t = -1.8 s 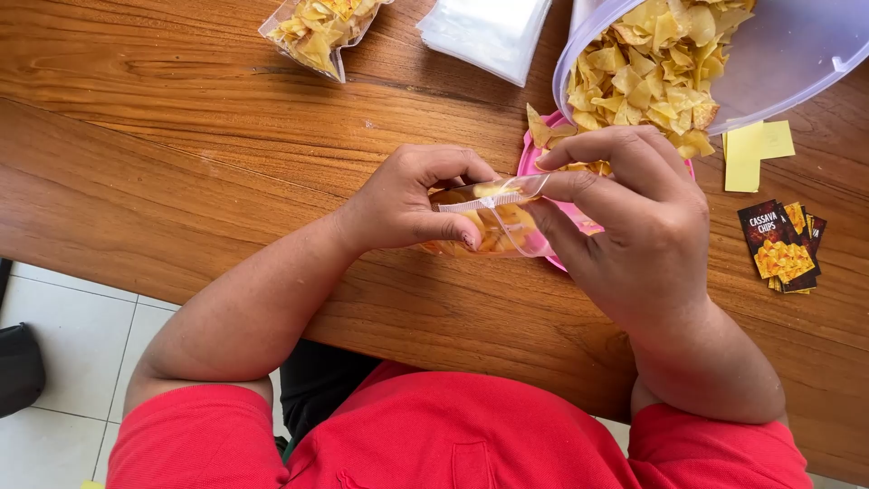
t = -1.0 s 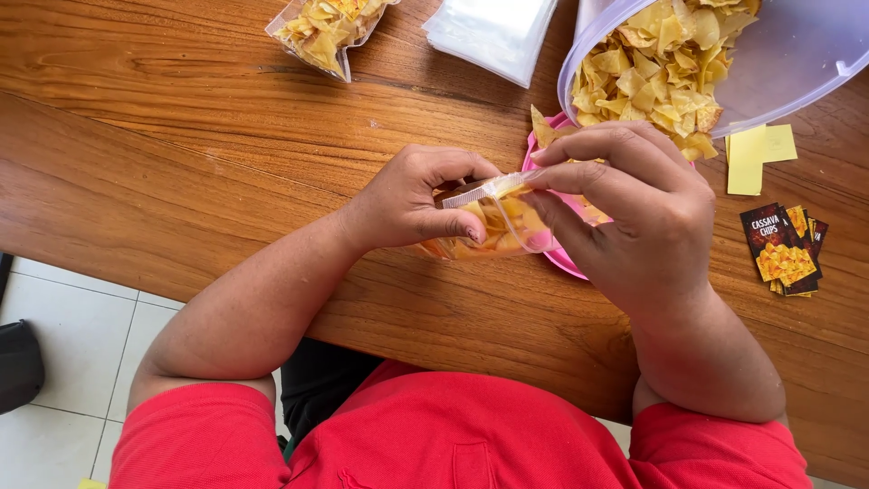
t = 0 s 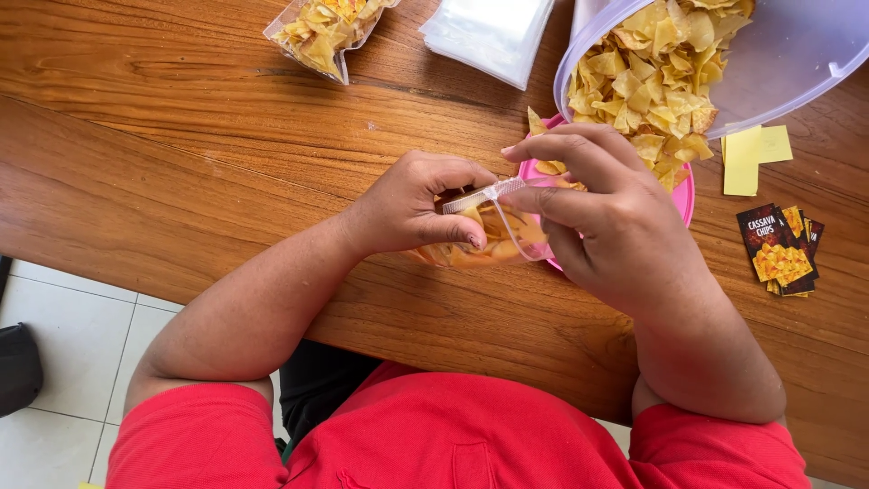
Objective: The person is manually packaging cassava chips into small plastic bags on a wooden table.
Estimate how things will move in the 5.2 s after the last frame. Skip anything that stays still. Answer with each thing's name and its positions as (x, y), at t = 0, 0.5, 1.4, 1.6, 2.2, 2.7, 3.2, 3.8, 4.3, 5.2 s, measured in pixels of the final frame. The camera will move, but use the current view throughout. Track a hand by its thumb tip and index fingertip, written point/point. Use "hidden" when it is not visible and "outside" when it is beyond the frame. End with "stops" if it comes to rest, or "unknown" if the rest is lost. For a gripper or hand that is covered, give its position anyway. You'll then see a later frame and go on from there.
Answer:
clear zip bag of cassava chips: (475, 231) (476, 234) (478, 213) (482, 210) (494, 210) (483, 205) (493, 209) (465, 212) (452, 181) (443, 203)
pale yellow cassava chip: hidden hidden (708, 21) (719, 17) (543, 197) hidden hidden hidden hidden hidden
left hand: (483, 242)/(498, 196) (489, 241)/(476, 216) (475, 227)/(487, 186) (473, 233)/(490, 175) (490, 262)/(507, 175) (484, 233)/(491, 163) (488, 245)/(504, 164) (495, 250)/(497, 185) (473, 211)/(472, 163) (485, 233)/(485, 152)
right hand: (536, 189)/(502, 202) (526, 204)/(500, 208) (737, 24)/(729, 21) (760, 12)/(760, 23) (551, 186)/(568, 205) (517, 165)/(529, 174) (532, 177)/(548, 183) (514, 187)/(505, 187) (533, 160)/(510, 149) (499, 237)/(483, 215)

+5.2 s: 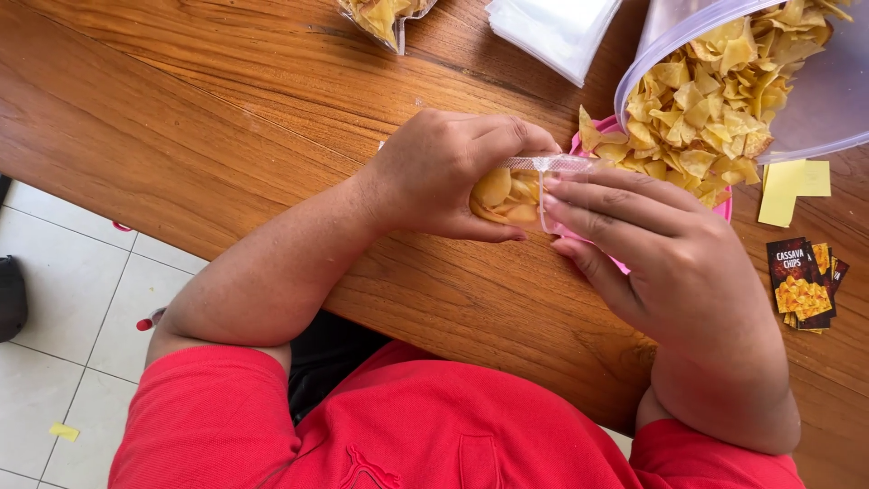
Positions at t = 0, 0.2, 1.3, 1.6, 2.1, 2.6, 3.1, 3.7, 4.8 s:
clear zip bag of cassava chips: (500, 193) (501, 193) (509, 185) (503, 193) (502, 200) (430, 194) (661, 90) (671, 114) (639, 116)
left hand: (533, 229)/(549, 146) (540, 228)/(550, 151) (543, 225)/(555, 141) (543, 224)/(553, 159) (542, 199)/(543, 176) (548, 201)/(537, 208) (471, 52)/(467, 47) (512, 120)/(497, 105) (482, 89)/(478, 95)
right hand: (559, 235)/(545, 211) (561, 238)/(542, 205) (559, 252)/(550, 192) (537, 256)/(518, 195) (528, 250)/(503, 233) (516, 247)/(508, 254) (736, 152)/(741, 96) (758, 160)/(749, 106) (734, 167)/(719, 142)

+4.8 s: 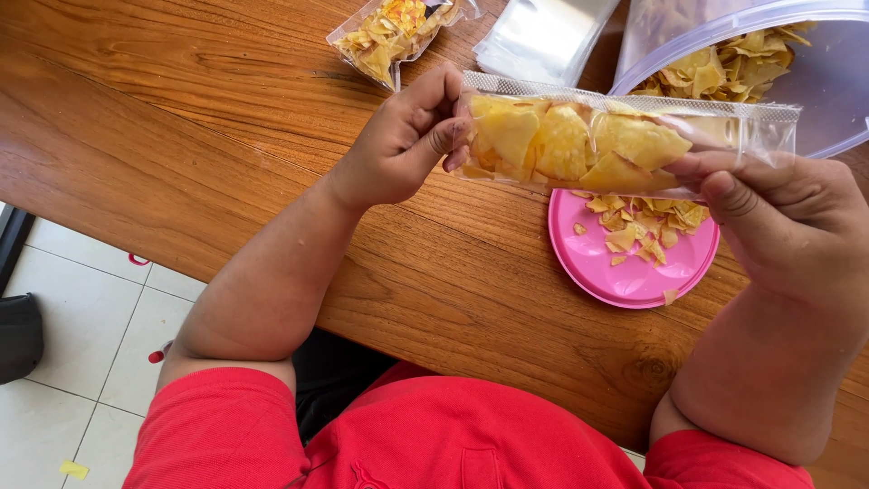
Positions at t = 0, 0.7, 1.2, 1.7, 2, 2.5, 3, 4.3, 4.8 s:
clear zip bag of cassava chips: (611, 140) (619, 125) (629, 129) (621, 131) (575, 154) (535, 190) (525, 194) (555, 296) (549, 281)
left hand: (467, 122)/(464, 128) (478, 111)/(477, 112) (489, 136)/(486, 108) (473, 118)/(489, 65) (535, 222)/(517, 90) (554, 207)/(555, 137) (553, 211)/(545, 160) (529, 192)/(527, 180) (516, 229)/(495, 218)
right hand: (705, 182)/(690, 160) (694, 159)/(682, 137) (717, 157)/(706, 136) (702, 170)/(690, 147) (640, 200)/(624, 145) (570, 265)/(560, 196) (545, 291)/(530, 206) (521, 244)/(530, 180) (614, 210)/(639, 151)

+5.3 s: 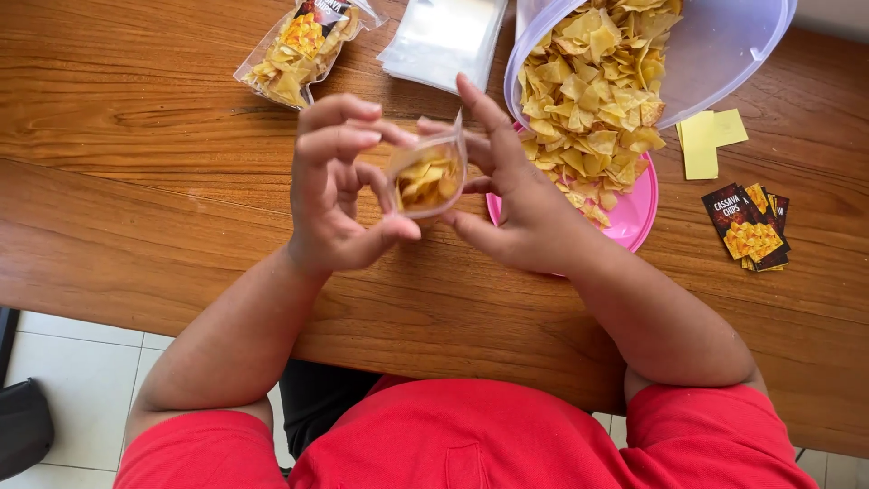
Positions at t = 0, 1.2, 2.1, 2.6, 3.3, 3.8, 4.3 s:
clear zip bag of cassava chips: (428, 177) (423, 162) (432, 179) (438, 169) (439, 174) (444, 184) (441, 191)
golden cassava chip: hidden hidden (624, 14) (633, 6) outside (575, 115) (491, 165)
left hand: (409, 236)/(376, 140) (429, 216)/(434, 156) (438, 226)/(440, 168) (439, 214)/(439, 154) (439, 233)/(433, 156) (450, 239)/(443, 162) (451, 221)/(442, 147)
right hand: (443, 215)/(465, 79) (641, 55)/(636, 0) (629, 26)/outside (626, 15)/outside outside (582, 113)/(586, 95) (507, 158)/(522, 177)

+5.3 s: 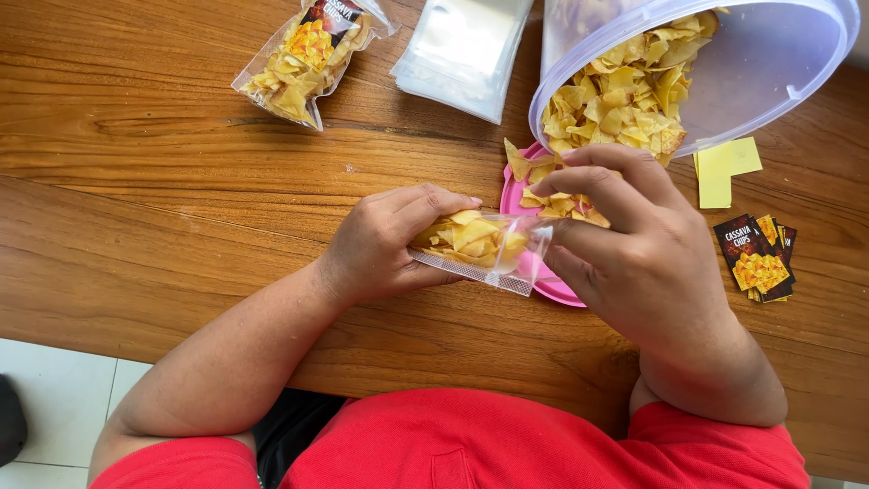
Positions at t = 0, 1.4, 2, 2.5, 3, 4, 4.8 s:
clear zip bag of cassava chips: (468, 244) (467, 231) (473, 221) stops
left hand: (471, 269)/(474, 206) (472, 279)/(472, 200) (466, 274)/(464, 201) (465, 261)/(467, 183) stops
right hand: (536, 221)/(553, 241) (519, 193)/(537, 221) (619, 100)/(628, 93) (646, 72)/(644, 58) (604, 119)/(619, 88) (673, 44)/(679, 32) (623, 112)/(631, 97)

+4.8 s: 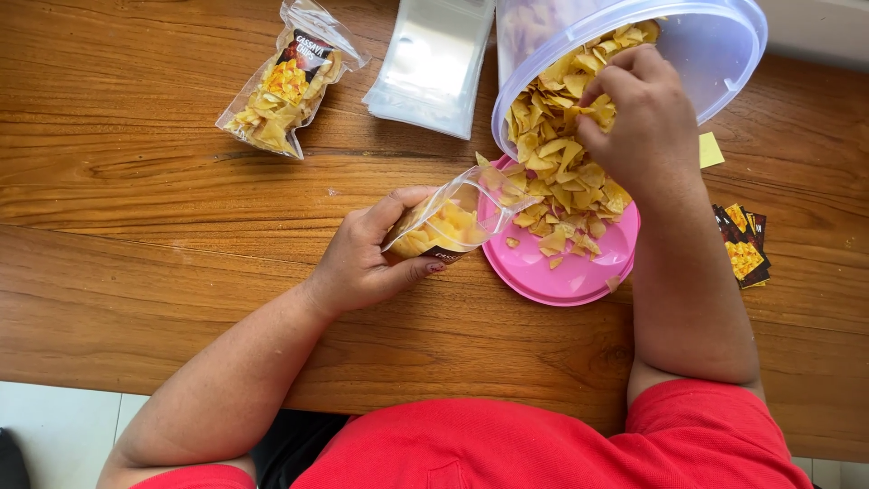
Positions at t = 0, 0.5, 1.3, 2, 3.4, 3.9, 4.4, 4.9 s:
clear zip bag of cassava chips: (445, 223) (446, 224) (451, 239) (441, 241) (450, 257) (454, 263) (455, 246) (453, 246)
triangular yellow cassava chip: (587, 109) (598, 101) (505, 219) (458, 220) hidden hidden hidden hidden
left hand: (441, 263)/(439, 197) (443, 266)/(440, 199) (457, 275)/(451, 200) (459, 267)/(450, 206) (455, 281)/(460, 221) (459, 298)/(468, 233) (449, 292)/(448, 216) (446, 291)/(446, 215)
right hand: (585, 117)/(589, 103) (608, 98)/(606, 102) (519, 208)/(538, 218) (472, 209)/(489, 216) (480, 274)/(455, 235) (477, 273)/(450, 266) (534, 89)/(571, 80) (560, 83)/(581, 55)

